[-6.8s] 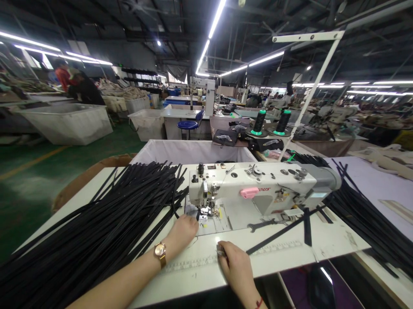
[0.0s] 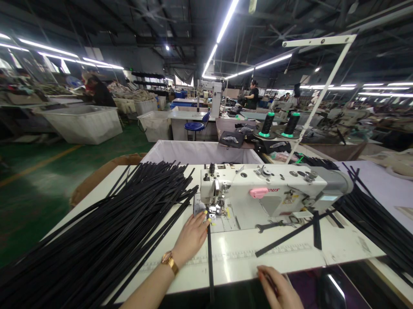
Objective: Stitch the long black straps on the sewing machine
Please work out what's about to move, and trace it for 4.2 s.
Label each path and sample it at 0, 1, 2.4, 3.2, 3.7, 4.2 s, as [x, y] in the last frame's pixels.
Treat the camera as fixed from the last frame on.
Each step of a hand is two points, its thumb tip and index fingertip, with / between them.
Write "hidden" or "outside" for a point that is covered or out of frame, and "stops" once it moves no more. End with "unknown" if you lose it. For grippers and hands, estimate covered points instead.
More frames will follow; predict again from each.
small metal thread snips: hidden hidden [233, 258] [222, 240] [215, 227] hidden
long black strap: [288, 236] [283, 234] [257, 247] [224, 254] [212, 251] hidden
right hand: [264, 272]/[261, 264] [284, 241]/[272, 238] [243, 261]/[232, 256] [221, 242]/[217, 231] [208, 228]/[204, 225] unknown

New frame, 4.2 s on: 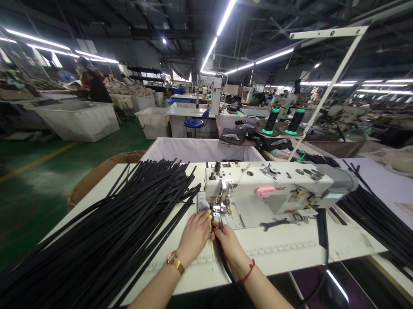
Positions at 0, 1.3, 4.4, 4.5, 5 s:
long black strap: hidden [218, 238] [216, 231] [216, 238] [212, 214]
long black strap: hidden hidden [167, 198] [165, 205] [164, 213]
left hand: [208, 226]/[214, 218] [208, 226]/[214, 216] [174, 202]/[175, 204] [172, 210]/[172, 212] [170, 220]/[172, 221]

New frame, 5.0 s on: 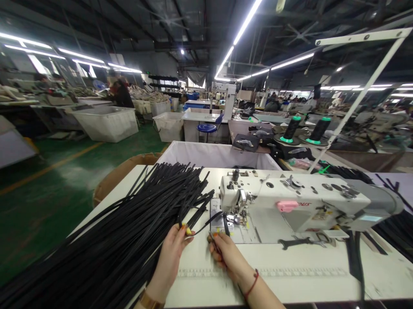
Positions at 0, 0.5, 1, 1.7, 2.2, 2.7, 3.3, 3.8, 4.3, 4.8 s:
small metal thread snips: [211, 241] [212, 232] stops
long black strap: [181, 220] [183, 214] [199, 207] [198, 208] [197, 209] [201, 211] [202, 214] [201, 212] stops
left hand: [186, 228]/[187, 228] [186, 224]/[187, 227] [207, 229]/[206, 225] [206, 228]/[205, 226] [206, 227]/[206, 226] [202, 230]/[203, 228] [201, 231]/[202, 230] [202, 230]/[201, 231] [204, 227]/[202, 231] [204, 228]/[202, 226]
right hand: [214, 233]/[210, 240] [213, 221]/[209, 229] [212, 222]/[210, 231] [212, 222]/[210, 233] [212, 223]/[210, 232] [212, 224]/[212, 233] [214, 230]/[213, 236] [213, 229]/[212, 237] [212, 227]/[210, 234] [212, 225]/[211, 234]

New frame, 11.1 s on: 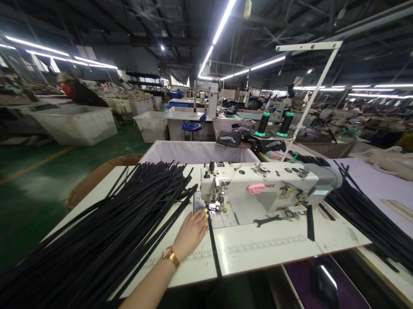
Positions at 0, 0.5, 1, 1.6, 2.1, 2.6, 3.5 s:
long black strap: [214, 249] [214, 247] [213, 246] [210, 229] hidden hidden hidden
left hand: [206, 226]/[209, 217] [207, 226]/[210, 217] [206, 226]/[209, 217] [206, 226]/[210, 217] [206, 225]/[210, 216] [206, 224]/[210, 215] [207, 200]/[209, 196]

